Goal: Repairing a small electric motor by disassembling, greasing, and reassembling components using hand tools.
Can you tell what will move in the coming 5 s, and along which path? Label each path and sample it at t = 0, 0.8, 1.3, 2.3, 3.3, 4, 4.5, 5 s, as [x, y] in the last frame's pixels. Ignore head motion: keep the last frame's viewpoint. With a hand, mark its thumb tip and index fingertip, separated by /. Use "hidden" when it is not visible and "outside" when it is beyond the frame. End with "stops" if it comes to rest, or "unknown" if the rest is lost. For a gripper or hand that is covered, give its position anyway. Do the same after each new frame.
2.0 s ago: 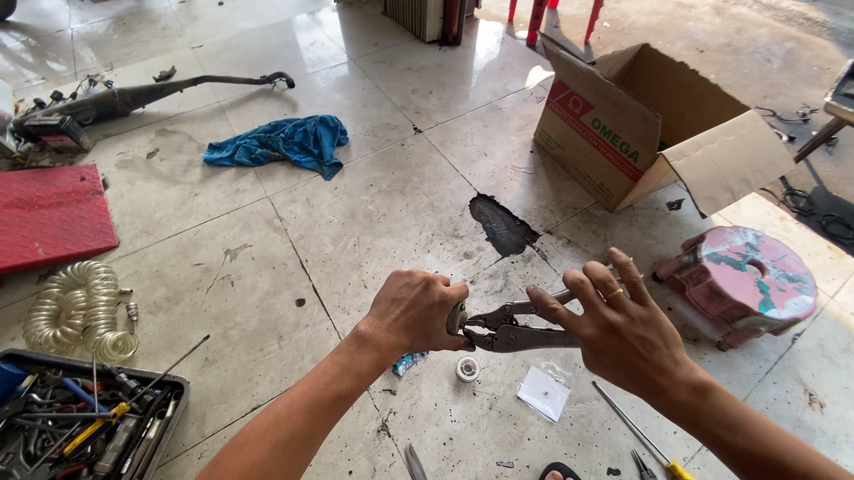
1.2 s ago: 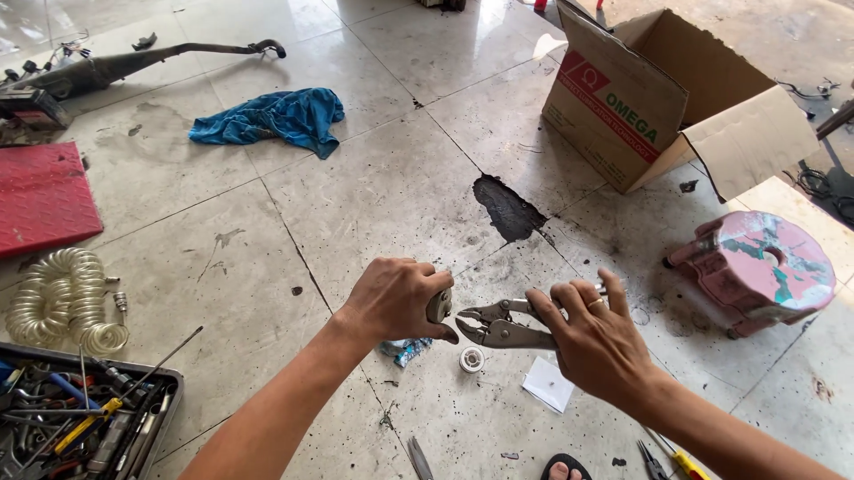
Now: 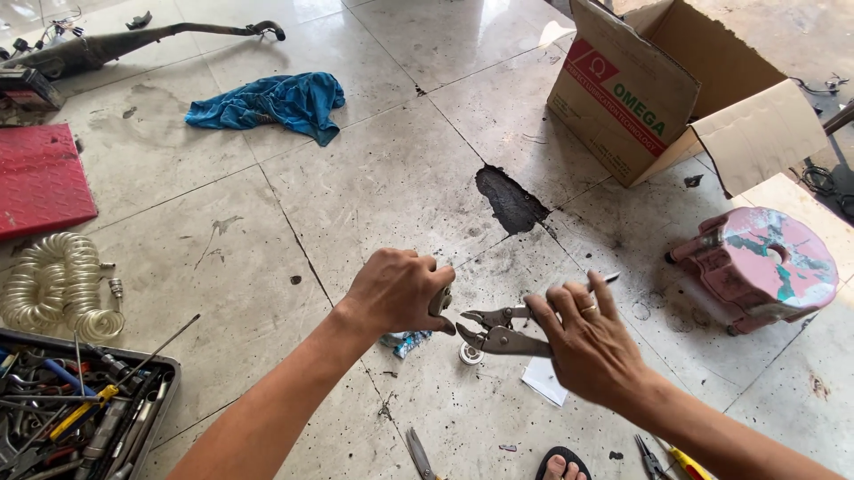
small electric motor: [440, 299] [450, 309] [450, 302] [445, 300] [451, 312] stops
locking pliers: [514, 332] [511, 335] [517, 319] [515, 322] [515, 360] [512, 330] stops
left hand: [454, 324]/[427, 289] [460, 323]/[440, 291] [465, 316]/[435, 289] [455, 319]/[441, 282] [466, 312]/[438, 293] [455, 337]/[451, 296] stops
right hand: [539, 328]/[533, 300] [551, 358]/[518, 329] [541, 316]/[536, 285] [559, 327]/[531, 290] [539, 392]/[500, 371] [560, 317]/[532, 294] [560, 320]/[527, 294] [557, 325]/[523, 295]

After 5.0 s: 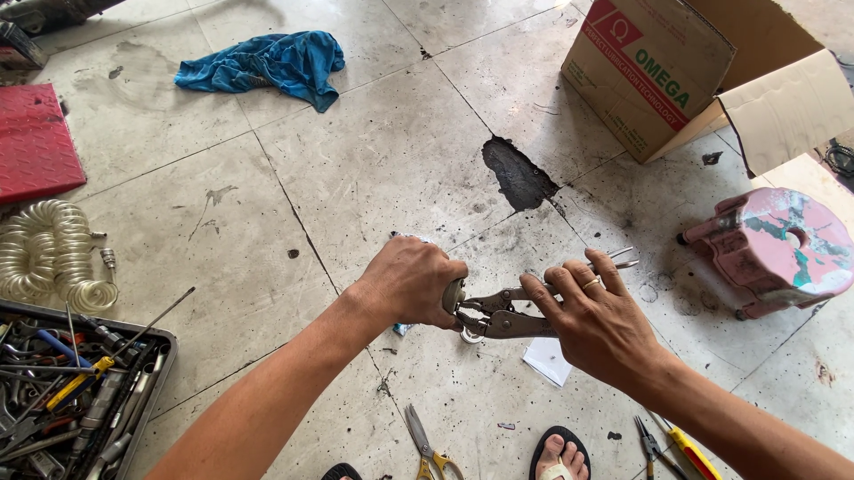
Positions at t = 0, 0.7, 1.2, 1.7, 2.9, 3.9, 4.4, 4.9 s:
small electric motor: [452, 296] [457, 298] [461, 294] [455, 292] [455, 301] [496, 323] [487, 286] [496, 296]
locking pliers: [515, 313] [516, 319] [523, 343] [517, 310] [516, 318] [542, 305] [521, 288] [527, 297]
left hand: [456, 323]/[449, 279] [455, 314]/[452, 278] [468, 261]/[458, 268] [459, 311]/[454, 271] [460, 320]/[451, 283] [517, 334]/[533, 293] [511, 315]/[522, 277] [517, 333]/[529, 293]
right hand: [565, 309]/[531, 277] [563, 318]/[531, 285] [545, 369]/[508, 324] [570, 306]/[537, 272] [567, 312]/[534, 285] [541, 340]/[532, 315] [543, 369]/[532, 355] [520, 387]/[527, 353]

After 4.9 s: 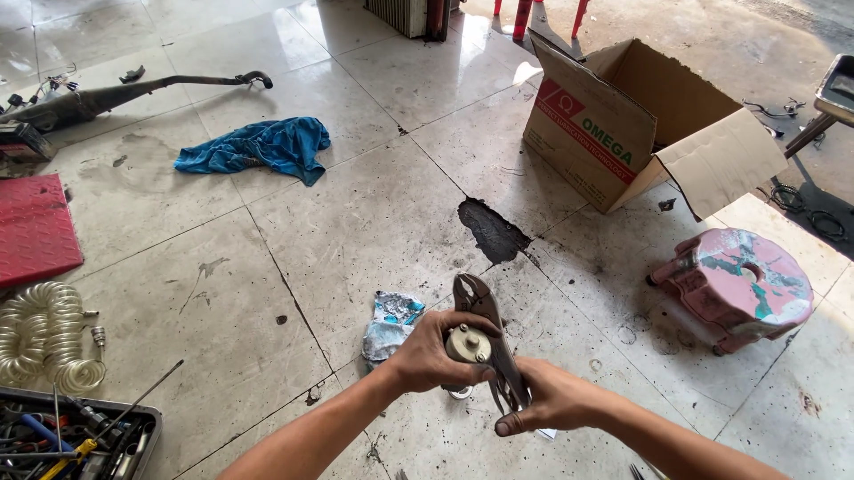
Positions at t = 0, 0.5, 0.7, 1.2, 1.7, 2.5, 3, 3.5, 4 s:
small electric motor: [467, 347] [466, 355] [462, 347] [472, 350] [414, 325] [421, 340] [426, 341] [418, 337] [425, 353]
left hand: [487, 380]/[497, 341] [486, 389]/[497, 350] [478, 382]/[488, 342] [484, 384]/[495, 347] [423, 345]/[418, 312] [434, 362]/[408, 332] [432, 351]/[410, 334] [423, 313]/[412, 326] [416, 344]/[427, 331]
right hand: [499, 436]/[506, 401] [529, 456]/[507, 435] [505, 431]/[513, 421] [479, 408]/[465, 389] [529, 348]/[493, 325] [558, 327]/[504, 305] [543, 328]/[524, 299] [527, 345]/[521, 322] [551, 317]/[526, 295]

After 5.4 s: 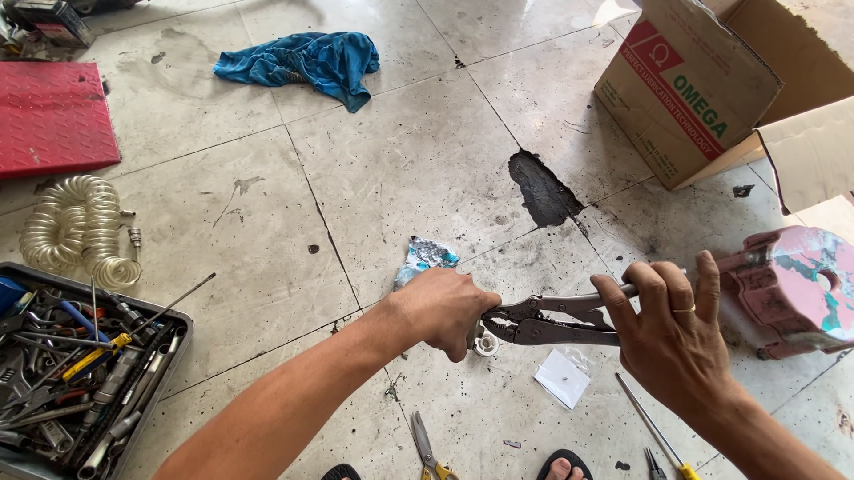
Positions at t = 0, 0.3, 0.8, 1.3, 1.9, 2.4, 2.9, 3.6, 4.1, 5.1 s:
small electric motor: [471, 332] [472, 316] [467, 315] [468, 325] [468, 315] [465, 325] [468, 336] [464, 336] [468, 314] [515, 333]
locking pliers: [547, 321] [546, 326] [548, 317] [542, 322] [544, 328] [539, 330] [542, 328] [537, 331] [539, 331] [643, 349]
left hand: [449, 344]/[470, 320] [468, 300]/[461, 302] [459, 297]/[476, 291] [445, 329]/[466, 310] [463, 299]/[457, 302] [460, 309]/[460, 307] [442, 337]/[465, 321] [442, 340]/[460, 315] [447, 312]/[459, 304] [518, 358]/[518, 321]
right hand: [632, 298]/[601, 275] [604, 343]/[582, 307] [599, 324]/[595, 286] [614, 316]/[596, 287] [593, 337]/[578, 300] [579, 341]/[573, 299] [602, 316]/[583, 287] [599, 328]/[578, 302] [590, 348]/[566, 311] [659, 381]/[666, 379]

